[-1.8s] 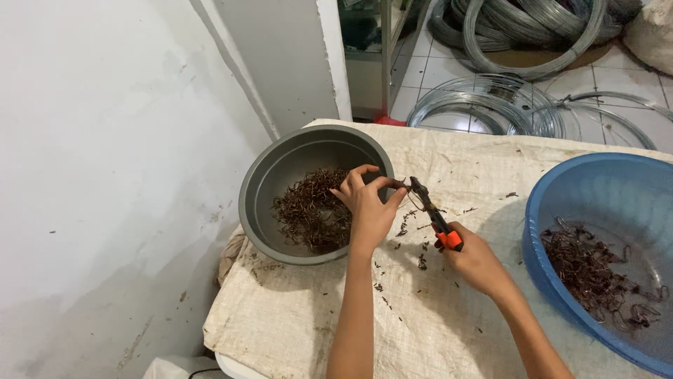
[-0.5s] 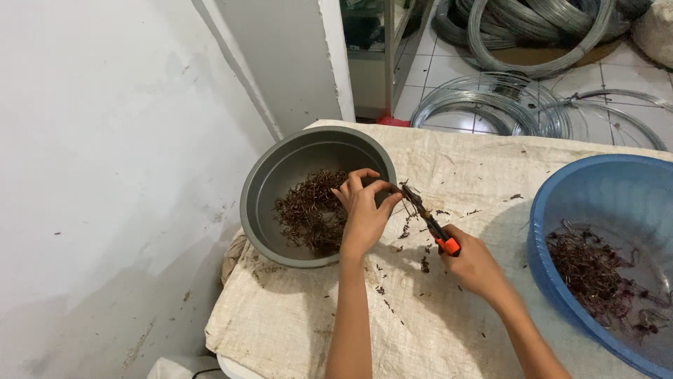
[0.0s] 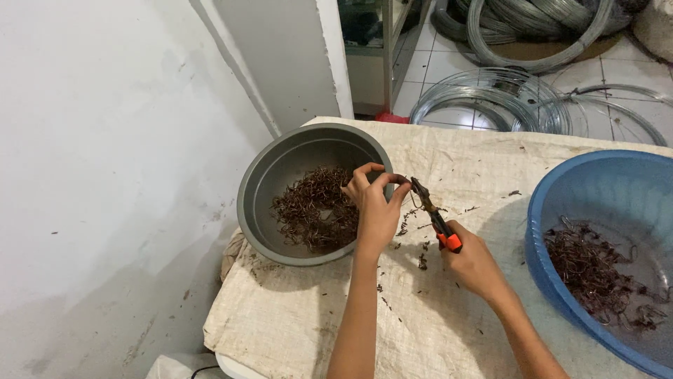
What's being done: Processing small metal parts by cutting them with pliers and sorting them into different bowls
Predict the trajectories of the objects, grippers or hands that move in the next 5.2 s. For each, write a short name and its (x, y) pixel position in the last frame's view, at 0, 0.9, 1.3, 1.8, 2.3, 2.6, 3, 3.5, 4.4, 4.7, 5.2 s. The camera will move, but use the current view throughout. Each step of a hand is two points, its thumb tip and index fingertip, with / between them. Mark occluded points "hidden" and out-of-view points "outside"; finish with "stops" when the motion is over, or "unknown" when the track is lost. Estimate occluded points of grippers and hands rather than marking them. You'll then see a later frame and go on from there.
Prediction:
orange and black cutting pliers: (439, 221) (440, 219) (459, 217) (459, 219) (456, 220) (465, 211) (472, 216) (447, 232) stops
small brown wire hook: (414, 197) (416, 190) (435, 186) (435, 190) (435, 192) (442, 184) (437, 190) (419, 191) hidden hidden hidden
left hand: (410, 182)/(403, 186) (414, 178)/(409, 179) (437, 194)/(428, 194) (435, 195)/(428, 199) (435, 199)/(427, 203) (446, 194)/(435, 196) (438, 196)/(430, 196) (420, 202)/(411, 200) (474, 228)/(468, 203) (354, 189)/(359, 181) (304, 214)/(308, 207)
right hand: (447, 254)/(442, 244) (445, 252)/(440, 239) (458, 247)/(457, 231) (460, 253)/(456, 233) (456, 254)/(453, 239) (461, 238)/(459, 229) (467, 244)/(471, 240) (431, 253)/(464, 237) (547, 246)/(577, 237) (436, 245)/(447, 227) (345, 209)/(343, 198)

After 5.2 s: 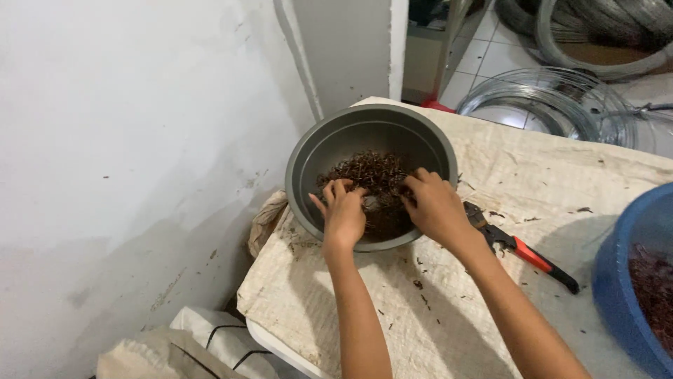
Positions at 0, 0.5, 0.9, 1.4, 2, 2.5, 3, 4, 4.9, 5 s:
left hand: (361, 200)/(364, 193) (362, 196)/(363, 192) (360, 197)/(358, 191) (363, 187)/(362, 182) (349, 184)/(344, 188) (346, 184)/(339, 185) (346, 181)/(337, 184) (384, 187)/(380, 180) (374, 190)/(368, 191) (374, 192)/(367, 195)
right hand: (407, 200)/(407, 189) (385, 215)/(391, 210) (385, 209)/(388, 202) (390, 195)/(381, 185) (392, 191)/(387, 168) (398, 213)/(371, 209) (390, 212)/(368, 211) (392, 181)/(391, 172) (388, 200)/(378, 174) (388, 196)/(379, 172)

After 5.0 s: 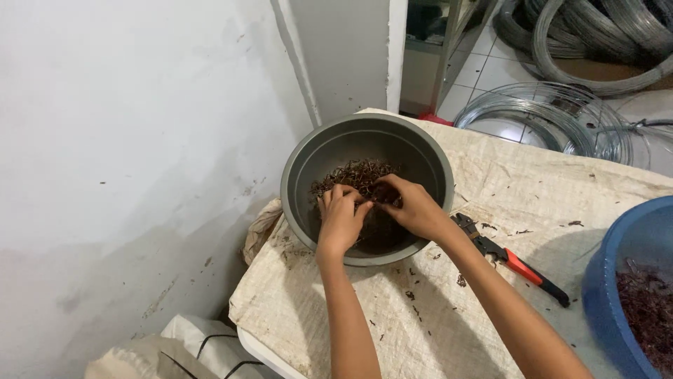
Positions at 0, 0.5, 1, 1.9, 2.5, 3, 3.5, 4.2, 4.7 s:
orange and black cutting pliers: (490, 251) (490, 251) (490, 251) (490, 251) (490, 251) (490, 251) (495, 256) (499, 233) (522, 237)
small brown wire hook: hidden hidden (454, 192) (523, 221) (510, 217) (507, 217) (498, 207) (495, 204) (484, 197)
left hand: (370, 202)/(363, 204) (376, 197)/(369, 199) (435, 193)/(424, 188) (528, 226)/(519, 226) (511, 226)/(506, 221) (507, 227)/(499, 221) (500, 219)/(489, 215) (493, 212)/(484, 208) (483, 208)/(475, 202)
right hand: (384, 206)/(375, 182) (386, 197)/(381, 186) (461, 193)/(461, 187) (518, 242)/(512, 235) (503, 237)/(506, 224) (496, 236)/(501, 232) (484, 296)/(526, 257) (511, 252)/(518, 255) (532, 257)/(541, 260)

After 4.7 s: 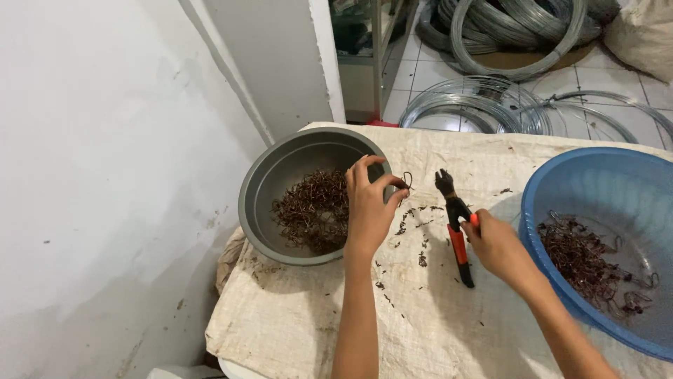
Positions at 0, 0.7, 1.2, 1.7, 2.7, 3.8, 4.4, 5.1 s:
orange and black cutting pliers: (460, 214) (444, 226) (442, 227) (444, 226) (441, 234) (442, 231) stops
left hand: (408, 193)/(401, 190) (403, 191)/(398, 188) (406, 184)/(398, 182) (410, 180)/(401, 180) (416, 185)/(409, 187) (409, 191)/(403, 186) stops
right hand: (464, 229)/(474, 230) (444, 245)/(449, 234) (447, 249)/(448, 254) (449, 250)/(449, 257) (444, 257)/(446, 259) stops

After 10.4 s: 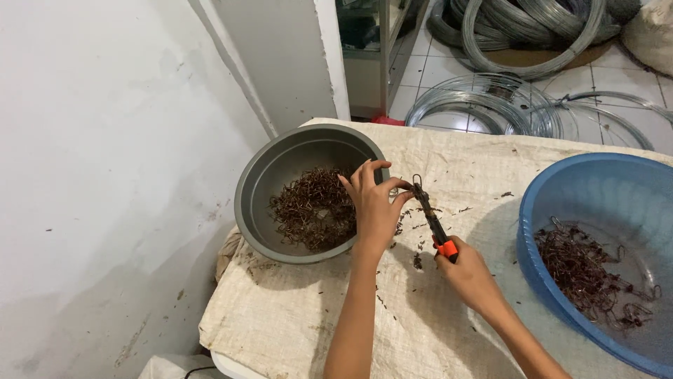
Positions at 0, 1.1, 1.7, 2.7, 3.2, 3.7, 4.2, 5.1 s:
orange and black cutting pliers: (439, 232) (437, 232) (436, 230) (432, 234) (434, 235) (452, 232) (463, 238) (446, 234)
small brown wire hook: (416, 184) (416, 185) (414, 183) (407, 187) (409, 189) (434, 190) (445, 202) (412, 190)
left hand: (413, 194)/(408, 193) (410, 194)/(406, 190) (413, 192)/(407, 190) (408, 182)/(403, 187) (412, 179)/(407, 192) (436, 183)/(429, 192) (448, 186)/(444, 193) (414, 177)/(409, 186)
right hand: (440, 259)/(439, 261) (438, 259)/(438, 257) (434, 258)/(435, 253) (433, 267)/(434, 258) (433, 265)/(433, 254) (454, 258)/(451, 252) (458, 255)/(457, 251) (447, 250)/(463, 232)

